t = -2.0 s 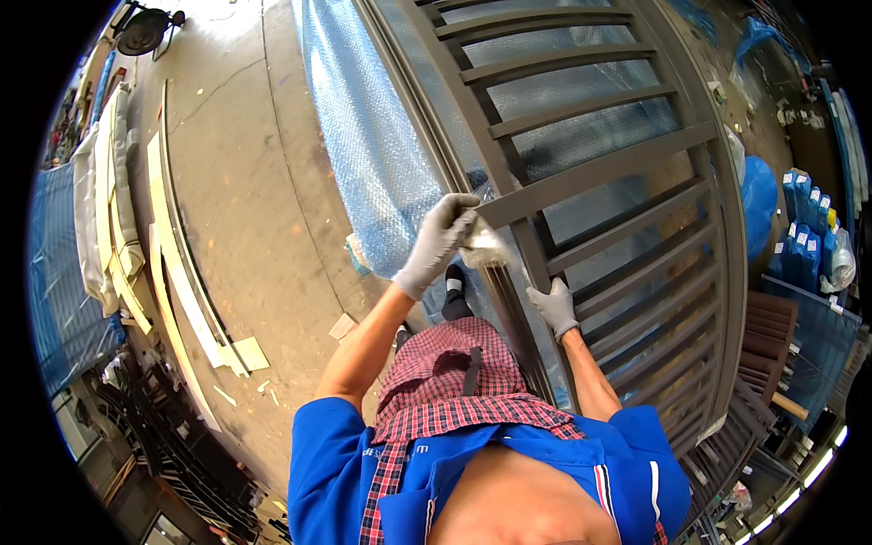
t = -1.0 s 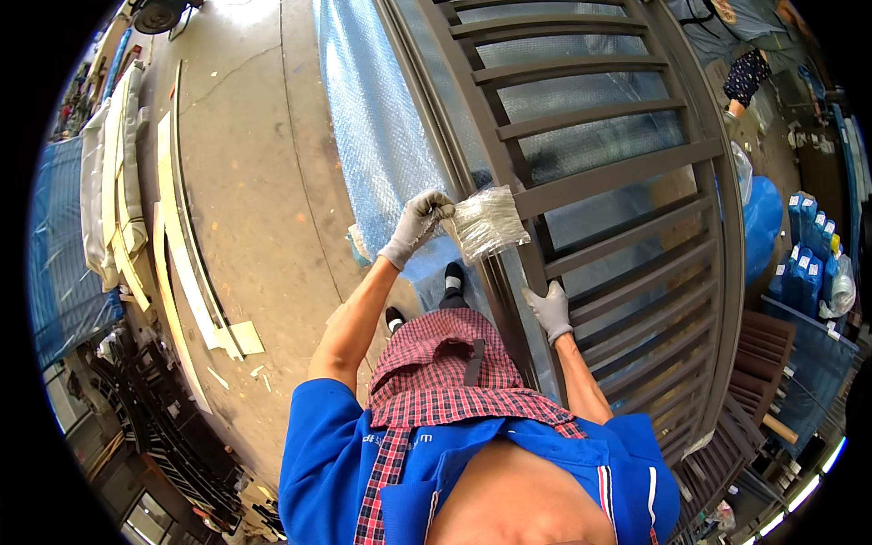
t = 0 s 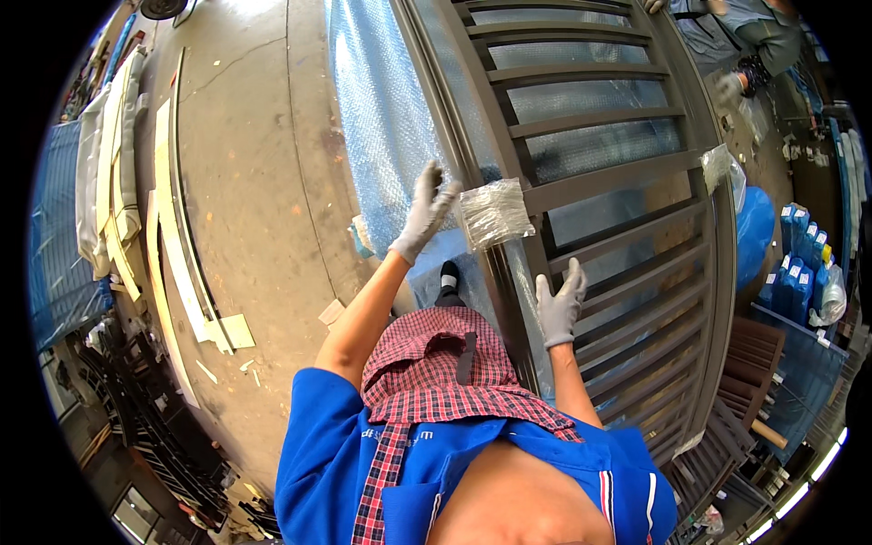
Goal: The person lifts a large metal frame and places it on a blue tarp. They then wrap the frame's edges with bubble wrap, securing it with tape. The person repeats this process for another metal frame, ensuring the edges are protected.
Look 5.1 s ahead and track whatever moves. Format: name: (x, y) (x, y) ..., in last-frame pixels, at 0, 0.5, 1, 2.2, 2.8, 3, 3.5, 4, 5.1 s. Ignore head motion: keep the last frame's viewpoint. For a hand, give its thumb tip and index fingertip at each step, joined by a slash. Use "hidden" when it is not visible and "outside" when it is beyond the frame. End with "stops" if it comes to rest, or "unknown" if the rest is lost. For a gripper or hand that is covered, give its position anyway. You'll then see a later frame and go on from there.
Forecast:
left hand: (450, 187)/(436, 165) (352, 270)/(345, 256) (261, 250)/(263, 242) outside outside outside outside outside outside
right hand: (540, 275)/(568, 263) (471, 214)/(488, 188) (493, 210)/(517, 188) outside outside outside outside stops

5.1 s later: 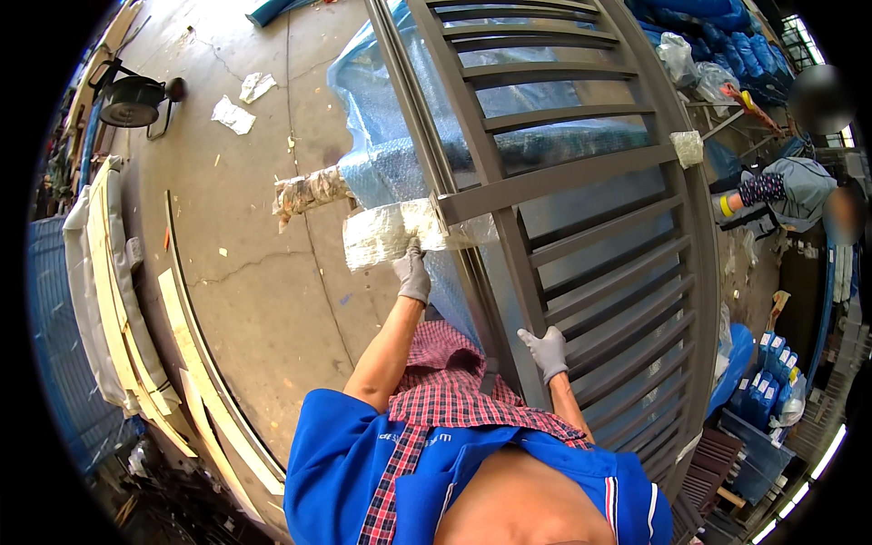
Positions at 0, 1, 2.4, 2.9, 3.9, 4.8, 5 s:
folded bubble wrap pad: (395, 232) (395, 234) (534, 277) (463, 317) hidden outside outside
left hand: (412, 238)/(405, 232) (397, 243)/(396, 237) (468, 219)/(465, 178) (508, 236)/(511, 197) (482, 514)/(488, 508) outside/(507, 543) outside
right hand: (520, 333)/(539, 340) (516, 333)/(536, 339) (504, 332)/(531, 335) (406, 467)/(401, 463) (386, 511)/(383, 507) outside outside

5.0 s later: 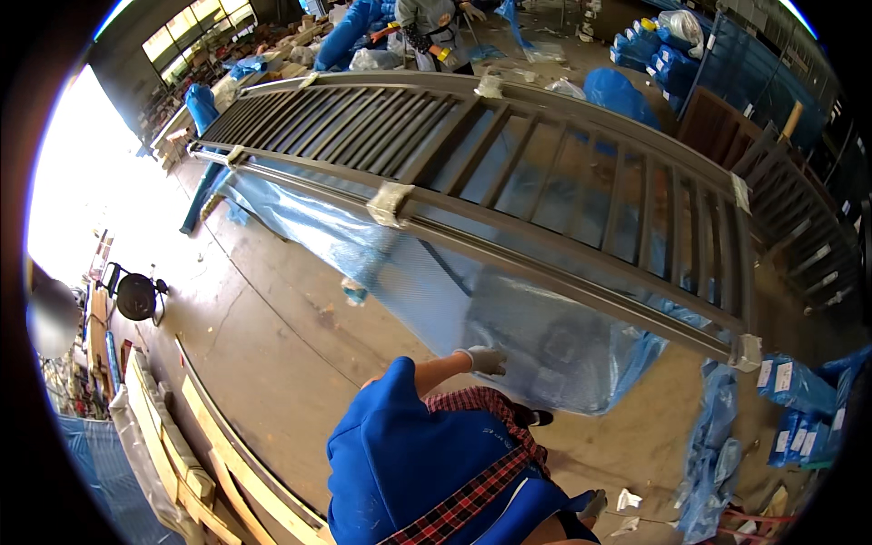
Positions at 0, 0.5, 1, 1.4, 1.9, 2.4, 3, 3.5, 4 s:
left hand: (504, 373)/(500, 364) (717, 345)/(715, 340) (753, 326)/(752, 318) (763, 295)/(756, 285) (775, 285)/(773, 280) (788, 249)/(784, 246) (812, 297)/(810, 300) (814, 271)/(811, 270) (833, 290)/(830, 289)
right hand: (600, 486)/(597, 488) (607, 505)/(604, 504) (680, 489)/(676, 491) (768, 407)/(763, 408) (780, 371)/(777, 373) (775, 363)/(771, 367) (791, 328)/(786, 333) (832, 293)/(829, 296) (837, 317)/(834, 319)

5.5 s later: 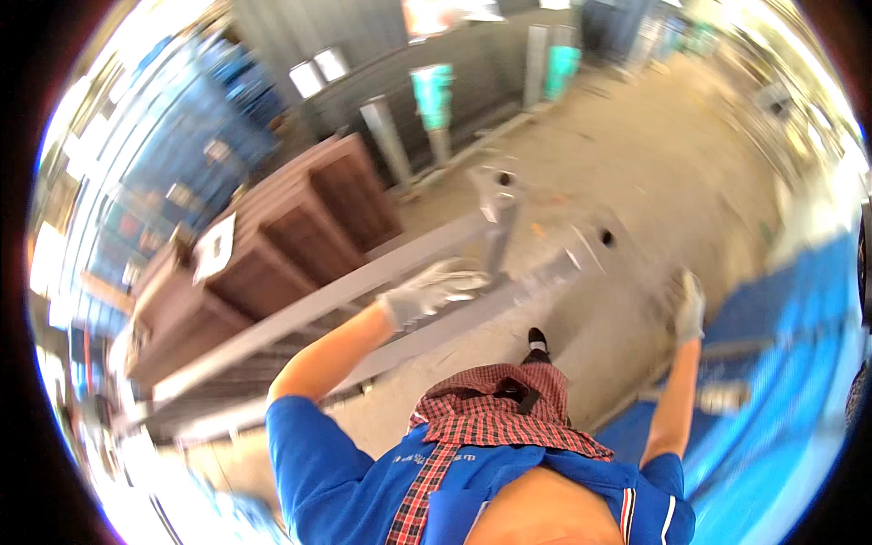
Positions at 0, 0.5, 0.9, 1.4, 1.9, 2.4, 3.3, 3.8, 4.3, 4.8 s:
long gray metal railing frame: (307, 320) (297, 336) (276, 366) (242, 365) (217, 354) (204, 344) (100, 394) (76, 386) hidden hidden
left hand: (473, 293)/(489, 277) (486, 236)/(484, 231) (498, 233)/(497, 234) (466, 225)/(468, 225) (501, 206)/(425, 174) (470, 160)/(404, 145) unknown
right hand: (686, 275)/(678, 269) (520, 213)/(499, 205) (507, 205)/(480, 176) (480, 185)/(452, 154) (445, 83)/(399, 66) outside (379, 189)/(318, 159) (183, 59)/(161, 108) unknown

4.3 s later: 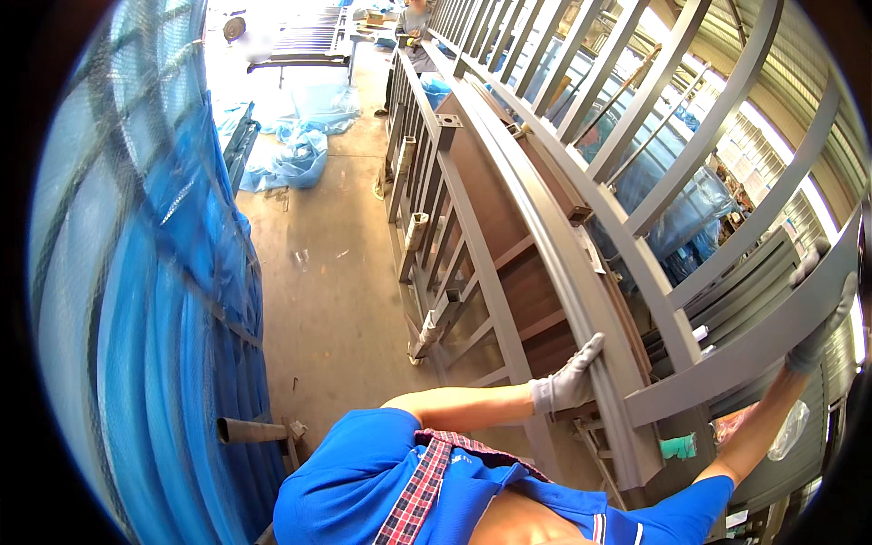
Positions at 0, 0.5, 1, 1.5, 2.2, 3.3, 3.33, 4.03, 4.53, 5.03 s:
long gray metal railing frame: (620, 116) (593, 58) (537, 40) (435, 15) outside outside outside outside stops
left hand: (602, 338)/(624, 343) (599, 256)/(621, 264) (493, 161)/(512, 169) (384, 112)/(402, 118) (348, 71)/(361, 74) (338, 50)/(350, 55) (338, 48)/(350, 54) (351, 37)/(360, 42) (360, 31)/(365, 33) (365, 25)/(368, 27)
right hand: (840, 276)/(824, 247) (823, 164)/(810, 134) (719, 102)/(726, 77) (570, 42)/(584, 18) (452, 4)/outside outside outside outside outside (413, 2)/(410, 5)

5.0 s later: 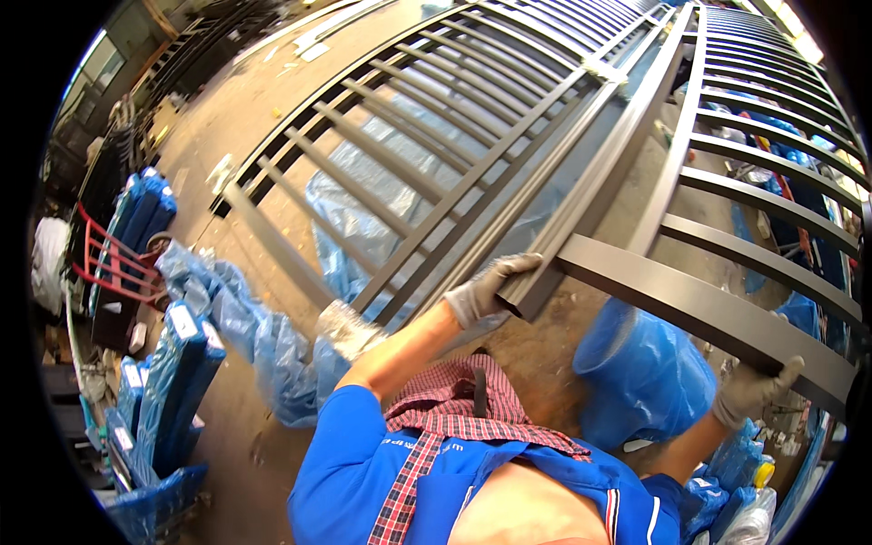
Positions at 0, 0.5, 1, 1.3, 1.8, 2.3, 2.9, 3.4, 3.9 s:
long gray metal railing frame: (736, 143) (733, 95) (711, 68) (697, 54) (669, 35) (608, 9) outside (565, 4) (586, 15)
left hand: (536, 258)/(551, 268) (530, 144)/(547, 147) (546, 113)/(557, 116) (542, 84)/(557, 84) (510, 46)/(524, 49) (465, 22)/(473, 19) (429, 5)/(437, 7) outside/(442, 9) (553, 35)/(554, 40)
right hand: (797, 360)/(787, 324) (779, 260)/(768, 239) (754, 228)/(743, 216) (736, 198)/(725, 189) (719, 164)/(708, 160) (663, 111)/(653, 116) (617, 65)/(609, 66) (591, 55)/(586, 55) (579, 54)/(579, 55)

